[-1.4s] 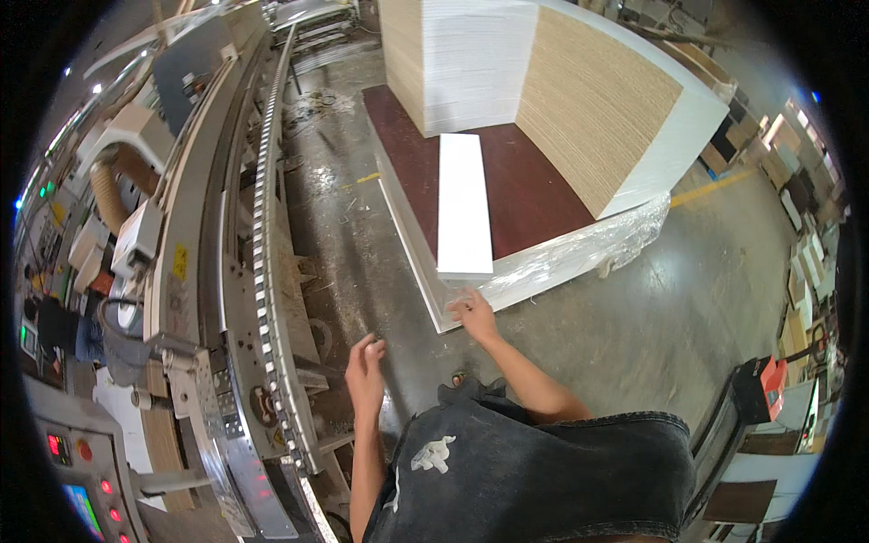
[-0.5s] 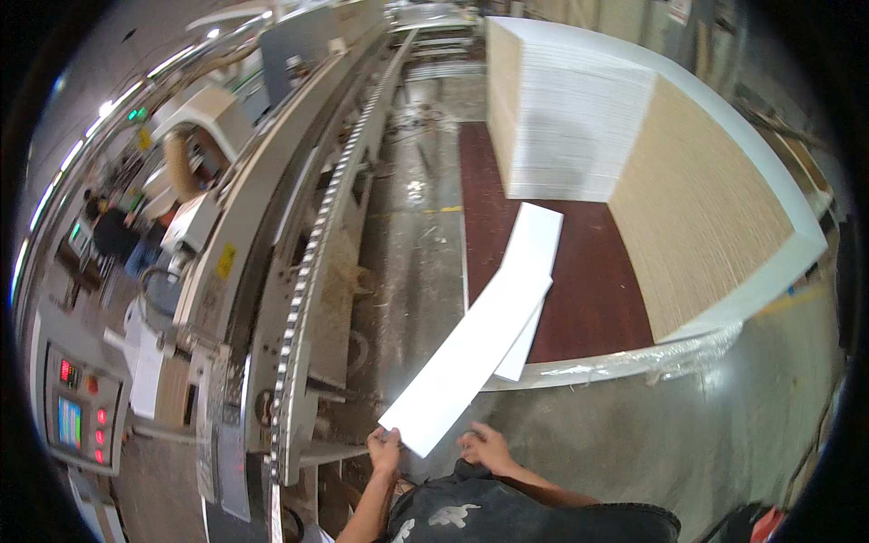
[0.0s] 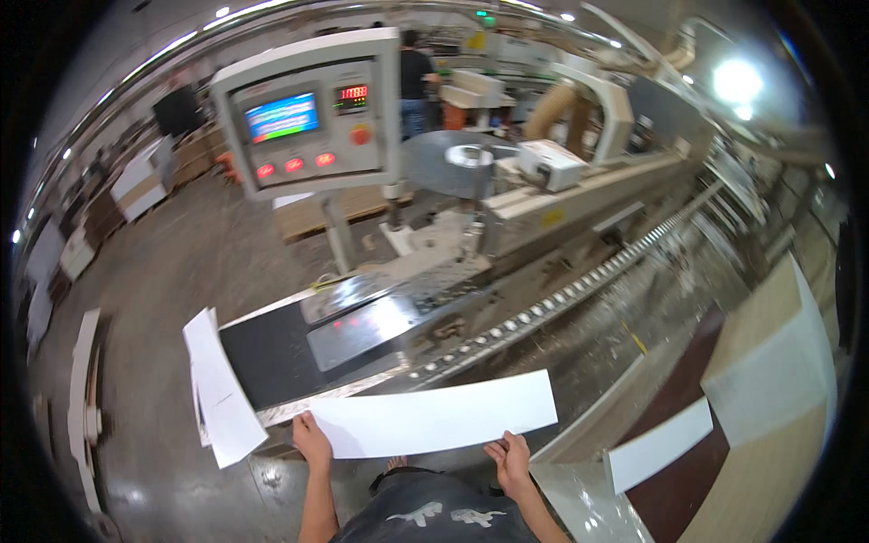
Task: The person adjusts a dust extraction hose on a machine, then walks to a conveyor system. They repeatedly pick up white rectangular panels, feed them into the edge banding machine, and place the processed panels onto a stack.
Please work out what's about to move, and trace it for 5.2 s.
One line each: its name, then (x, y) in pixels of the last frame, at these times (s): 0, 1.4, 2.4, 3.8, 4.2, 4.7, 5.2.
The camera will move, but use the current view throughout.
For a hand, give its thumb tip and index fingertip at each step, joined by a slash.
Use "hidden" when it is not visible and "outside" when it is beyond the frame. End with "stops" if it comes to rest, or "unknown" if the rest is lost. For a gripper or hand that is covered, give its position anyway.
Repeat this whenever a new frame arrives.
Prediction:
white rectangular panel: (434, 418) (363, 310) (446, 267) hidden hidden hidden hidden
white rectangular panel: (661, 445) (661, 445) (661, 445) (650, 440) (623, 461) (516, 450) (346, 387)
left hand: (306, 415)/(311, 420) (304, 402)/(284, 378) (399, 331)/(383, 303) (635, 435)/(649, 440) (552, 477)/(549, 478) (408, 434)/(410, 428) (253, 430)/(260, 429)
right hand: (508, 434)/(502, 434) (421, 328)/(445, 327) (460, 304)/(440, 316) (614, 489)/(621, 492) (546, 498)/(560, 494) (573, 470)/(562, 469) (409, 385)/(411, 393)

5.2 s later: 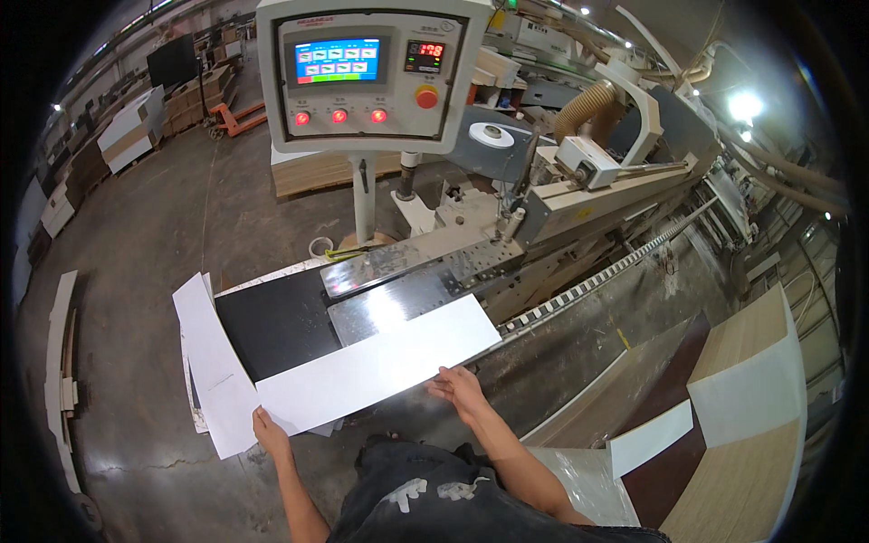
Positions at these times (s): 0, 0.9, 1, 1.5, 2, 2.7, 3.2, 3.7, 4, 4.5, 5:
white rectangular panel: (377, 367) (393, 296) (408, 287) (447, 282) (492, 270) (571, 257) hidden hidden hidden hidden hidden
white rectangular panel: (653, 438) (653, 438) (653, 438) (653, 438) (653, 438) (653, 438) (639, 434) (634, 440) (589, 458) (488, 422) (375, 348)
left hand: (259, 408)/(265, 405) (304, 386)/(284, 354) (313, 382)/(296, 351) (376, 349)/(363, 333) (434, 328)/(423, 305) (463, 385)/(470, 375) (539, 432)/(544, 424) (566, 460)/(562, 456) (529, 464)/(522, 460) (374, 428)/(377, 418) (271, 400)/(278, 395)
right hand: (444, 368)/(444, 376) (439, 332)/(469, 305) (449, 326)/(470, 304) (498, 294)/(512, 279) (491, 301)/(464, 312) (556, 417)/(550, 415) (597, 472)/(604, 477) (584, 481)/(574, 487) (539, 485)/(533, 482) (543, 442)/(534, 444) (431, 340)/(440, 340)

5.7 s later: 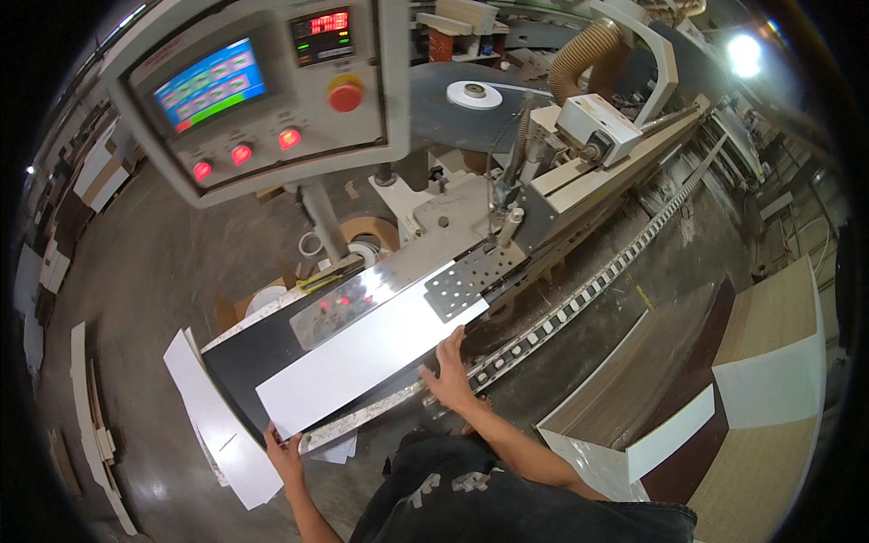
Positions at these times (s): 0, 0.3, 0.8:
white rectangular panel: (369, 353) (417, 320) (474, 302)
left hand: (297, 435)/(274, 421) (318, 425)/(294, 411) (380, 377)/(351, 366)
right hand: (421, 367)/(444, 337) (452, 347)/(467, 322) (510, 292)/(521, 275)

